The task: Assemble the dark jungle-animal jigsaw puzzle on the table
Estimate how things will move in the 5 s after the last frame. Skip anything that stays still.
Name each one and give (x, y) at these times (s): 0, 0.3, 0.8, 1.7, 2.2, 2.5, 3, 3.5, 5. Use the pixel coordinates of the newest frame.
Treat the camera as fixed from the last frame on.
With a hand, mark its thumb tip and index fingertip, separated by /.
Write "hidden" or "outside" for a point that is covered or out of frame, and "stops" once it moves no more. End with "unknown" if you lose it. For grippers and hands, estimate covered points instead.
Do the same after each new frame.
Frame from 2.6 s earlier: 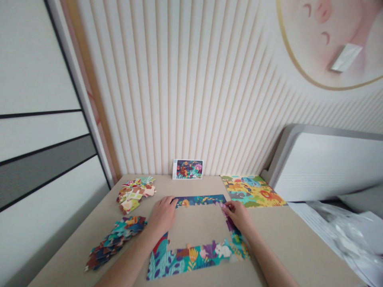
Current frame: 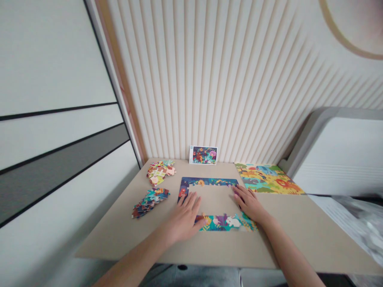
orange and blue puzzle pieces: hidden hidden hidden (161, 195) (164, 195) (166, 196) (185, 193) (199, 190) (213, 186)
left hand: (205, 220)/(203, 198) (204, 228)/(200, 203) (204, 228)/(204, 212) (196, 220)/(194, 209) (166, 197)/(162, 193) (166, 199)/(167, 190) (182, 192)/(188, 189) (201, 191)/(198, 188) (194, 187)/(192, 183)
right hand: (236, 196)/(232, 187) (233, 198)/(230, 187) (233, 194)/(229, 186) (237, 196)/(232, 189) (240, 195)/(235, 190) (239, 194)/(235, 190) (238, 188)/(234, 185) (206, 193)/(203, 187) (214, 187)/(216, 181)

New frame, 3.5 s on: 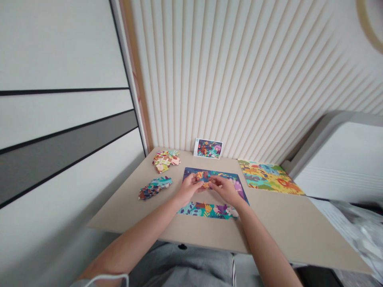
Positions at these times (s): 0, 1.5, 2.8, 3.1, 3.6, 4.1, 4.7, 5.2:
orange and blue puzzle pieces: (203, 179) (216, 177) (209, 186) (205, 195) (203, 204) hidden hidden hidden
bunch of teal puzzle pieces: hidden hidden (172, 183) (169, 184) (170, 182) (200, 188) (214, 179) (207, 193)
left hand: (205, 181)/(202, 178) (198, 176)/(196, 173) (172, 186)/(173, 181) (170, 190)/(170, 180) (170, 187)/(172, 177) (201, 196)/(203, 182) (202, 206)/(208, 201) (183, 191)/(186, 187)
right hand: (210, 183)/(207, 177) (217, 178)/(219, 174) (216, 187)/(210, 181) (211, 195)/(203, 186) (205, 204)/(198, 202) (204, 192)/(203, 199) (219, 177)/(217, 172) (210, 189)/(208, 190)

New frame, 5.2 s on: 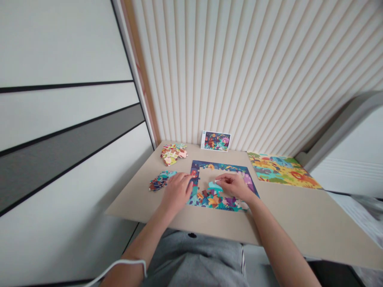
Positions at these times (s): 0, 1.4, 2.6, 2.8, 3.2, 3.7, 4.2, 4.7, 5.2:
bunch of teal puzzle pieces: (215, 186) (208, 192) (218, 195) stops
bunch of navy and brown puzzle pieces: (157, 183) (157, 183) (169, 183) (165, 183) (168, 184) (166, 172) (200, 183) (207, 183) (198, 180)
left hand: (191, 183)/(194, 179) (203, 198)/(210, 184) (175, 185)/(172, 175) (165, 185)/(161, 180) (171, 185)/(168, 181) (169, 173)/(165, 171) (203, 186)/(202, 182) (211, 185)/(208, 183) (201, 176)/(205, 178)
right hand: (218, 182)/(217, 183) (212, 199)/(208, 185) (222, 183)/(218, 183) (221, 182)/(218, 182) (220, 183)/(218, 185) (221, 182)/(219, 184) (220, 182)/(217, 183) (215, 184)/(217, 187) (221, 179)/(220, 182)

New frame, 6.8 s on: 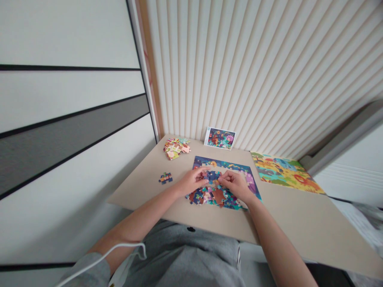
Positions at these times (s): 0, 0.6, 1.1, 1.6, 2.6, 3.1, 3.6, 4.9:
bunch of teal puzzle pieces: hidden hidden (222, 178) (217, 180) (214, 178) (221, 173) (226, 175) (227, 194)
bunch of navy and brown puzzle pieces: (209, 176) (205, 171) (206, 173) (208, 175) (205, 167) (180, 172) (171, 174) (168, 175)
left hand: (208, 182)/(211, 170) (203, 174)/(204, 168) (204, 175)/(208, 166) (207, 178)/(211, 178) (203, 171)/(202, 173) (179, 171)/(178, 175) (170, 173)/(167, 177) (201, 205)/(206, 186)
right hand: (219, 179)/(221, 182) (221, 194)/(218, 187) (227, 172)/(225, 172) (221, 175)/(222, 175) (219, 178)/(218, 176) (226, 173)/(225, 171) (232, 173)/(230, 172) (223, 199)/(224, 191)

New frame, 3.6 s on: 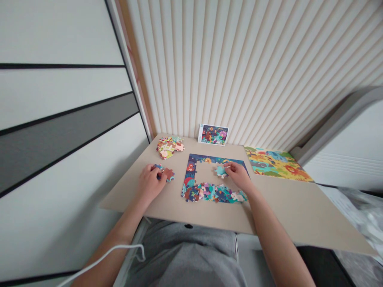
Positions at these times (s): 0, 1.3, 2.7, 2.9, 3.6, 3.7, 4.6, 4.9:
orange and blue puzzle pieces: hidden hidden hidden hidden (213, 193) (208, 191) (212, 178) (212, 178)
bunch of teal puzzle pieces: (220, 171) (221, 189) (270, 195) (276, 198) (272, 199) stops
dark blue patterned puzzle piece: hidden hidden (192, 194) (190, 192) (181, 185) (182, 186) (185, 186) (186, 188)
left hand: (164, 173)/(161, 177) (197, 202)/(201, 183) (195, 199)/(197, 181) (193, 196)/(195, 186) (187, 186)/(184, 181) (187, 187)/(185, 181) (188, 189)/(189, 179) (189, 192)/(189, 175)
right hand: (226, 168)/(224, 167) (218, 194)/(219, 187) (264, 194)/(270, 188) (273, 196)/(282, 193) (214, 196)/(209, 186) (206, 198)/(199, 185) (217, 175)/(212, 171) (217, 176)/(212, 172)

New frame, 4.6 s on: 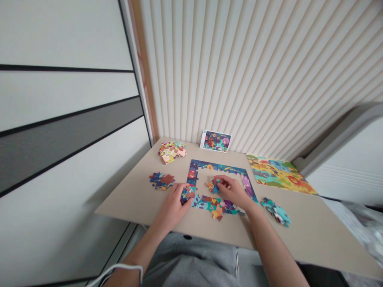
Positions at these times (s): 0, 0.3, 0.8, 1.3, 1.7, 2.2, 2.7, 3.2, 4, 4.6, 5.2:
orange and blue puzzle pieces: (214, 186) (214, 186) (214, 186) (215, 186) (216, 184) (233, 214) (232, 214) stops
dark blue patterned puzzle piece: (186, 194) (187, 196) (186, 198) (187, 201) (179, 202) (178, 203) (177, 204) (196, 192) (201, 168) stops
left hand: (189, 197)/(191, 186) (190, 200)/(191, 182) (190, 200)/(193, 186) (192, 204)/(194, 186) (183, 209)/(184, 190) (183, 211)/(186, 190) (183, 210)/(185, 192) (202, 197)/(203, 177) (193, 172)/(196, 170) (194, 174)/(198, 173) (194, 174)/(198, 173)
right hand: (219, 184)/(214, 179) (219, 184)/(214, 179) (219, 183)/(216, 174) (220, 183)/(216, 175) (222, 182)/(217, 177) (240, 209)/(233, 202) (239, 210)/(233, 203) (211, 200)/(204, 198) (209, 168)/(206, 172) (205, 169)/(206, 170) (212, 168)/(208, 166)

